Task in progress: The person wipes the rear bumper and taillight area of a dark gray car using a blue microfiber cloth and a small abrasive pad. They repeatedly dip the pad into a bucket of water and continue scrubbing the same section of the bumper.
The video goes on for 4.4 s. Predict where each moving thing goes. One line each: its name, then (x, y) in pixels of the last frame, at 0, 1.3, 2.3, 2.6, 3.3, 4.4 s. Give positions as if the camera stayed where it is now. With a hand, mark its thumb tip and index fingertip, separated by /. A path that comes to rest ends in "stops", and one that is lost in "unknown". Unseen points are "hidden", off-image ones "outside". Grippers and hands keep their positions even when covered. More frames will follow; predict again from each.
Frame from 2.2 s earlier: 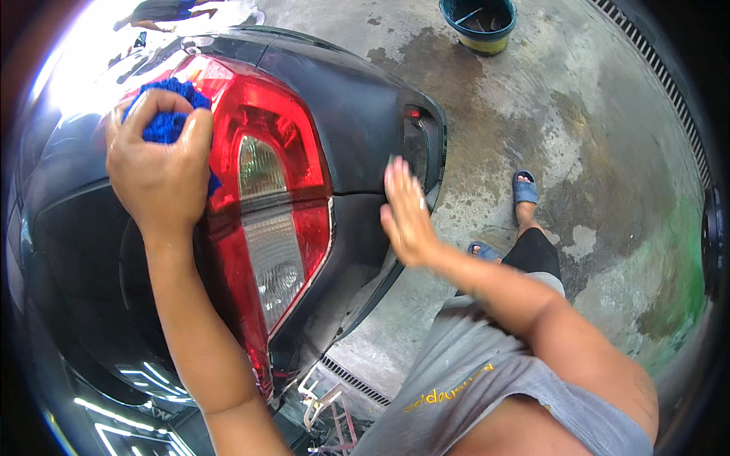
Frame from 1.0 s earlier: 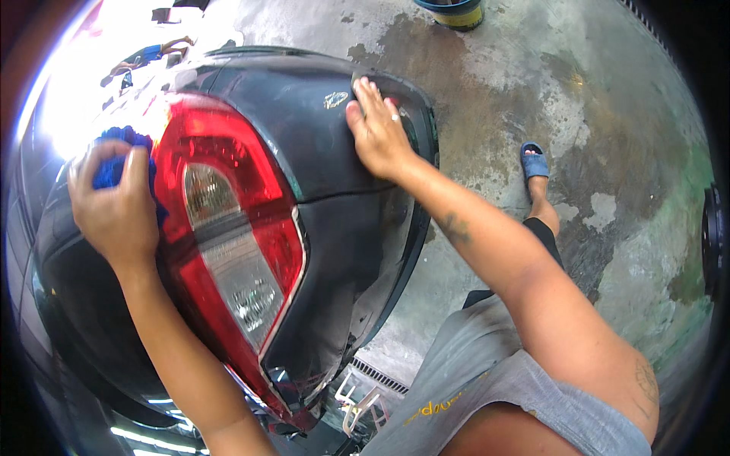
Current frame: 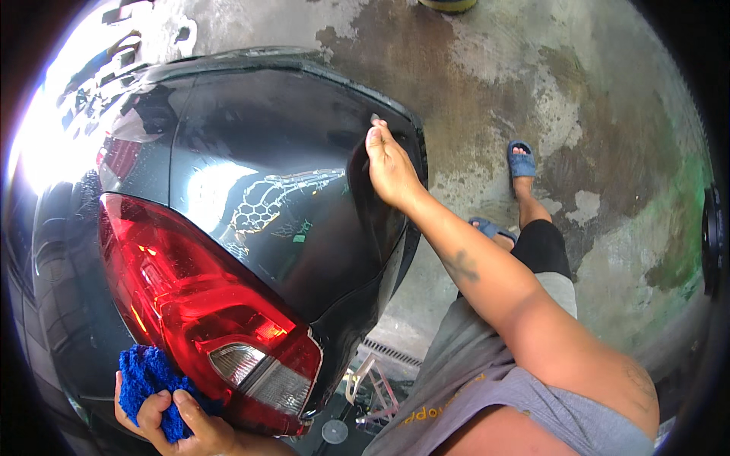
blue microfiber cloth: (154, 385) (149, 375) (135, 363) (137, 362) stops
small olive-green abrasive pad: (376, 122) (395, 115) (362, 230) (353, 160) (374, 222) (332, 247)
left hand: (173, 386)/(163, 394) (169, 377)/(161, 387) (144, 358)/(140, 364) (141, 355)/(134, 356) (140, 351)/(130, 352) (139, 350)/(131, 348)
right hand: (378, 124)/(384, 118) (376, 137)/(382, 120) (363, 268)/(361, 221) (355, 195)/(352, 147) (374, 272)/(372, 232) (362, 283)/(330, 268)

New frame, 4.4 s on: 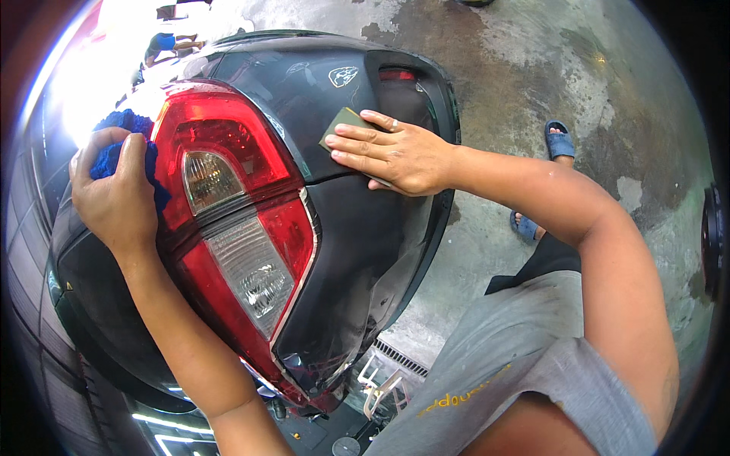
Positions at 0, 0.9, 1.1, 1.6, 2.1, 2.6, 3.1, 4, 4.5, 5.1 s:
blue microfiber cloth: (123, 142) (123, 141) (124, 141) (121, 148) (119, 141) (119, 137) (154, 159) stops
small olive-green abrasive pad: (348, 133) (430, 135) (387, 147) (370, 129) (352, 117) (376, 116) (397, 115) hidden hidden (407, 153)
left hand: (131, 134)/(125, 133) (130, 138)/(124, 140) (133, 135)/(124, 134) (136, 138)/(127, 140) (137, 135)/(128, 136) (139, 129)/(129, 129) (146, 144)/(141, 160) (154, 149)/(145, 170) (157, 153)/(144, 175) (143, 149)/(137, 169)
right hand: (379, 185)/(344, 155) (434, 180)/(416, 141) (398, 189)/(390, 149) (358, 161)/(356, 114) (342, 163)/(334, 117) (338, 73)/(342, 45) (394, 155)/(395, 119) (392, 97)/(398, 94) (406, 95)/(413, 93) (401, 176)/(407, 140)

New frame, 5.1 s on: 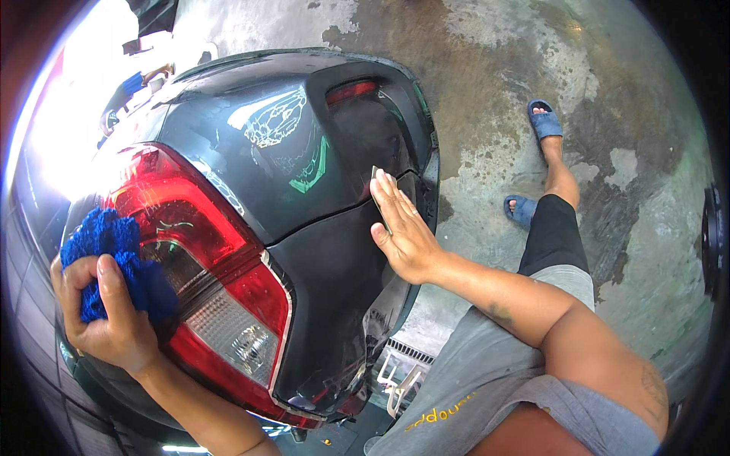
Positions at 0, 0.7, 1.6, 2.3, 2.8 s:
blue microfiber cloth: (112, 260) (113, 247) (115, 253) (121, 245) (115, 243)
small olive-green abrasive pad: (375, 177) (370, 176) (388, 158) (371, 173) (348, 118)
left hand: (101, 253)/(103, 270) (94, 230)/(95, 238) (99, 232)/(101, 245) (106, 227)/(104, 238) (104, 227)/(101, 244)
right hand: (371, 204)/(374, 161) (374, 211)/(362, 166) (388, 163)/(391, 155) (373, 208)/(368, 162) (358, 155)/(350, 123)

